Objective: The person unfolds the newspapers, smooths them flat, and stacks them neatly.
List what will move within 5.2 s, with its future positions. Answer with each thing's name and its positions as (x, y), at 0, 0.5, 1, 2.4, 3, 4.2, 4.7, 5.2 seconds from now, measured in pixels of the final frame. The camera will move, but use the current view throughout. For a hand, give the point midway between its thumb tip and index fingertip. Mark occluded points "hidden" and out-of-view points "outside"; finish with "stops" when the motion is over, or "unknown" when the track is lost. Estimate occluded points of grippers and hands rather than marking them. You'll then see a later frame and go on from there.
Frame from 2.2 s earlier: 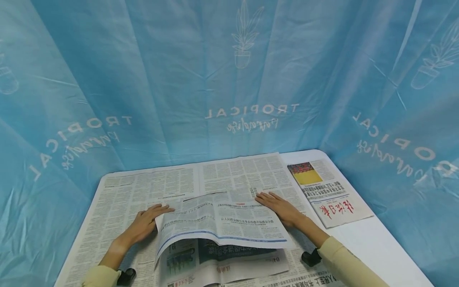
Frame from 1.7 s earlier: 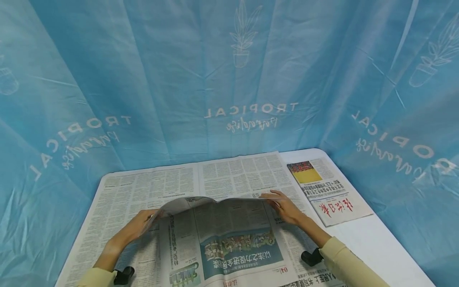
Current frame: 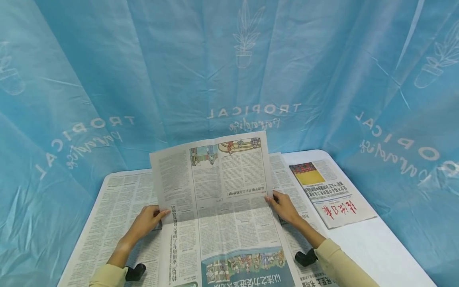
newspaper with blue illustration: (219, 211) (220, 214) (219, 218) (221, 220) (225, 221) (217, 215) stops
left hand: (172, 213) (171, 215) (167, 220) (168, 216) (227, 202) (261, 193) (258, 194) (251, 194)
right hand: (266, 198) (270, 205) (268, 206) (280, 227) (280, 227) (268, 228) (270, 225) (274, 220)

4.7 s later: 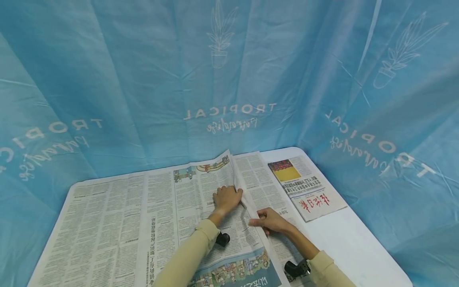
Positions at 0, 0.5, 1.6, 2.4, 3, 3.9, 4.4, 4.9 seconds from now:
newspaper with blue illustration: (197, 219) (196, 218) (211, 221) (203, 222) (199, 223) (183, 227) (175, 228) (177, 227)
left hand: (239, 194) (233, 194) (186, 187) (158, 206) (144, 222) unknown
right hand: (252, 224) (256, 218) (258, 221) (252, 213) (259, 209) (271, 204) (278, 204) (279, 203)

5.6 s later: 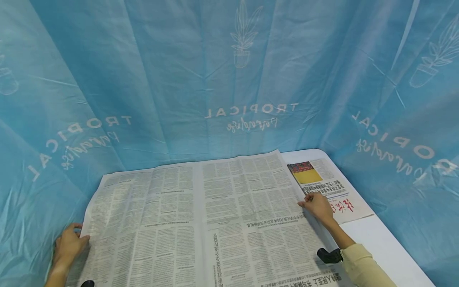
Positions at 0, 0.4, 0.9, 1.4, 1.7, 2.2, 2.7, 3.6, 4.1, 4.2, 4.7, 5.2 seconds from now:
newspaper with blue illustration: (199, 222) (201, 221) (200, 221) (200, 222) (200, 219) (189, 208) stops
newspaper with red masthead and yellow photo: (328, 190) (328, 190) (328, 190) (328, 190) (328, 190) (328, 190) (328, 190) (329, 189) (330, 189) (330, 190) (320, 196) (301, 204)
left hand: (83, 234) (82, 235) (83, 230) (86, 235) (86, 233) (118, 219) (171, 213) (216, 223) (223, 226) (224, 226) (228, 226) (228, 227)
right hand: (304, 205) (306, 206) (307, 206) (307, 206) (307, 206) (309, 205) (316, 206) (322, 207) (323, 210) (323, 212) (314, 216) (294, 224)

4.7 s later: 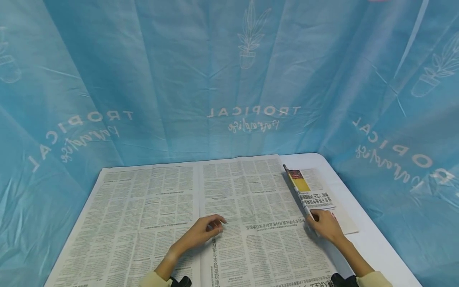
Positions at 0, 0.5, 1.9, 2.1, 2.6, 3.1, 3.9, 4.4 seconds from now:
newspaper with red masthead and yellow photo: (318, 200) (300, 208) (243, 224) (242, 225) (237, 224) (226, 226) (222, 225) (221, 225)
left hand: (226, 227) (226, 228) (218, 213) (217, 214) (211, 214) (198, 215) (194, 196) (201, 193)
right hand: (311, 220) (292, 227) (227, 256) (226, 256) (227, 253) (238, 233) (244, 223) unknown

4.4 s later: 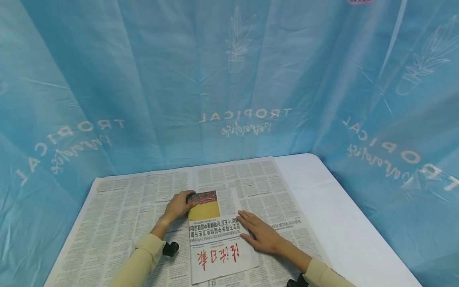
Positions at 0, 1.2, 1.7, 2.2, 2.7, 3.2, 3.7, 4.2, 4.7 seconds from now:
newspaper with red masthead and yellow photo: (217, 230) (218, 230) (218, 229) (217, 229) (218, 231) (215, 233) (212, 234) (203, 236) (203, 235)
left hand: (196, 198) (199, 196) (198, 198) (194, 197) (191, 194) (185, 205) (176, 230) (152, 229) (148, 217)

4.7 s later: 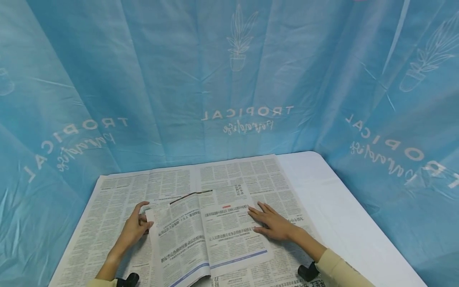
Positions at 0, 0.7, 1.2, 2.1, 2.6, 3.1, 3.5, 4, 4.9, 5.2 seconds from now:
newspaper with red masthead and yellow photo: (205, 232) (214, 234) (216, 233) (215, 234) (216, 233) (216, 233) (215, 231) stops
left hand: (151, 214) (159, 212) (162, 212) (164, 219) (164, 220) (165, 220) stops
right hand: (252, 221) (262, 223) (264, 224) (263, 211) (263, 210) (263, 212) (262, 212) (259, 207) (260, 205) (260, 204)

